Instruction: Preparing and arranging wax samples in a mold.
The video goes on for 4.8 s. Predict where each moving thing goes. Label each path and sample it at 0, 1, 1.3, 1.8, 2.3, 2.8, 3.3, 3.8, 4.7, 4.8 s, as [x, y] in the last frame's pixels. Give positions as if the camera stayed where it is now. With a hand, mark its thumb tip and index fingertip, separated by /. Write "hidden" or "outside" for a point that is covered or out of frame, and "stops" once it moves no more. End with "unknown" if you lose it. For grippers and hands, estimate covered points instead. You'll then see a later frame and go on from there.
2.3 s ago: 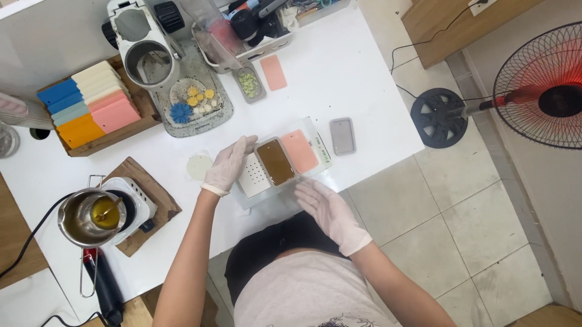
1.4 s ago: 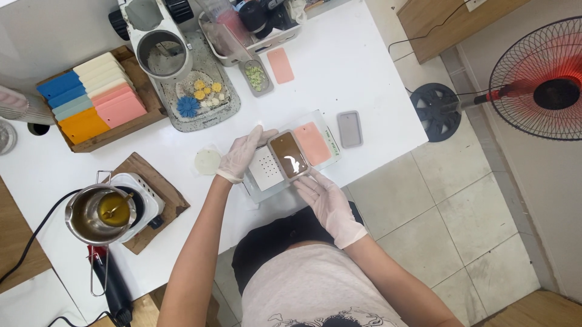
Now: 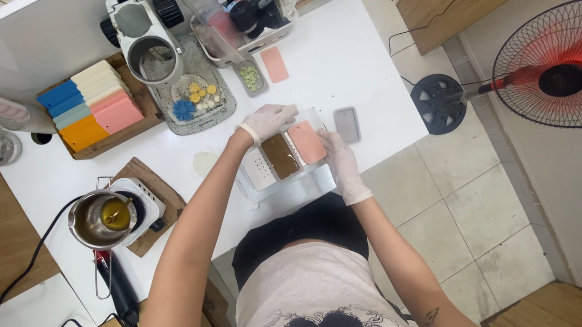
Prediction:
grey mold filled with brown wax: [281, 156] [281, 156] [281, 156] [281, 156] [281, 156] [281, 156] [271, 155] [268, 155] [262, 160] [262, 160]
left hand: [293, 108]/[292, 115] [318, 160]/[303, 102] [331, 166]/[309, 106] [326, 156]/[299, 109] [326, 160]/[296, 108] [248, 149]/[241, 136] [246, 126]/[261, 128] [247, 130]/[263, 133] [241, 139]/[254, 136] [241, 140]/[254, 137]
right hand: [335, 133]/[319, 131] [350, 131]/[332, 126] [352, 135]/[335, 127] [341, 138]/[327, 127] [337, 134]/[324, 120] [342, 134]/[332, 134] [309, 172]/[296, 172] [307, 171]/[296, 168] [297, 177]/[288, 174] [296, 177]/[286, 174]

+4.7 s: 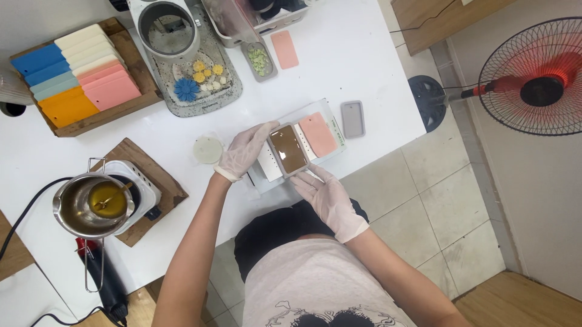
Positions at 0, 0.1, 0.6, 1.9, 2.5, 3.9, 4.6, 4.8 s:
left hand: [268, 127]/[275, 126] [267, 128]/[275, 127] [267, 137]/[258, 118] [344, 161]/[297, 144] [342, 157]/[298, 141] [343, 154]/[297, 139] [338, 150]/[296, 132] [340, 151]/[298, 132]
right hand: [318, 169]/[304, 165] [317, 169]/[303, 165] [317, 175]/[305, 171] [349, 120]/[320, 110] [353, 134]/[329, 113] [360, 122]/[328, 105] [336, 132]/[322, 109] [336, 131]/[322, 109]

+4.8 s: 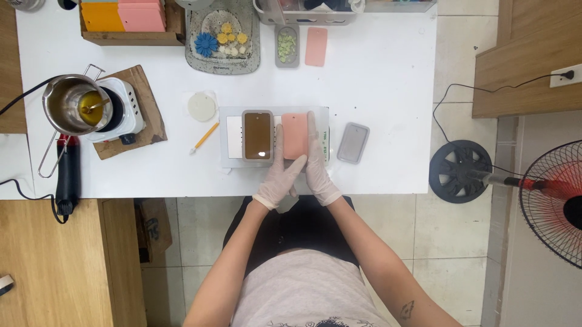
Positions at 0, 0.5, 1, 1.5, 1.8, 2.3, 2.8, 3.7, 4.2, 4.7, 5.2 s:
left hand: [305, 161]/[275, 124] [316, 200]/[297, 162] [311, 154]/[274, 109] [315, 158]/[276, 107] [315, 162]/[278, 108] [313, 164]/[281, 111] [303, 168]/[277, 111] [307, 160]/[280, 97] [309, 163]/[276, 95] stops
right hand: [305, 138]/[311, 113] [322, 137]/[314, 113] [312, 134]/[311, 110] [306, 130]/[309, 107] [307, 130]/[310, 108] [296, 135]/[312, 107] [341, 115]/[316, 98] [316, 90]/[283, 106] [318, 88]/[284, 103] [317, 85]/[284, 105] [312, 88]/[282, 106]

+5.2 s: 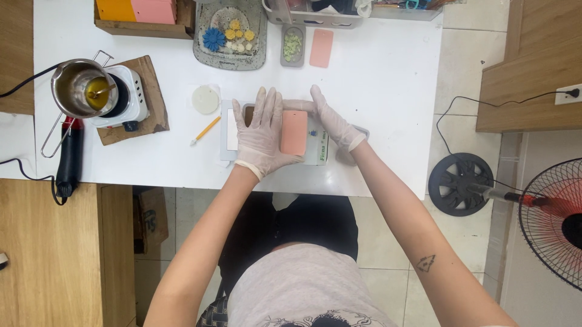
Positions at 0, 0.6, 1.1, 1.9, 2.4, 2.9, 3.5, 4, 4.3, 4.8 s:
left hand: [303, 164]/[275, 94] [292, 168]/[272, 95] [294, 166]/[275, 94] [321, 190]/[285, 144] [314, 187]/[281, 141] [306, 189]/[275, 142] [256, 168]/[236, 112] [261, 162]/[250, 105] [255, 163]/[251, 100] [254, 164]/[255, 101]
right hand: [312, 87]/[282, 105] [318, 87]/[284, 102] [312, 93]/[282, 109] [340, 149]/[334, 121] [330, 144]/[326, 117] [330, 143]/[333, 117] [361, 145]/[358, 123] [371, 163]/[371, 144] [364, 162]/[366, 143] [288, 168]/[283, 164]

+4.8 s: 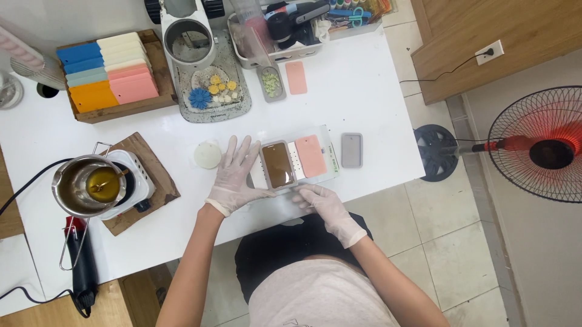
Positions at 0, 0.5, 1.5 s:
left hand: [276, 199]/[258, 143] [280, 197]/[262, 140] [288, 196]/[267, 141]

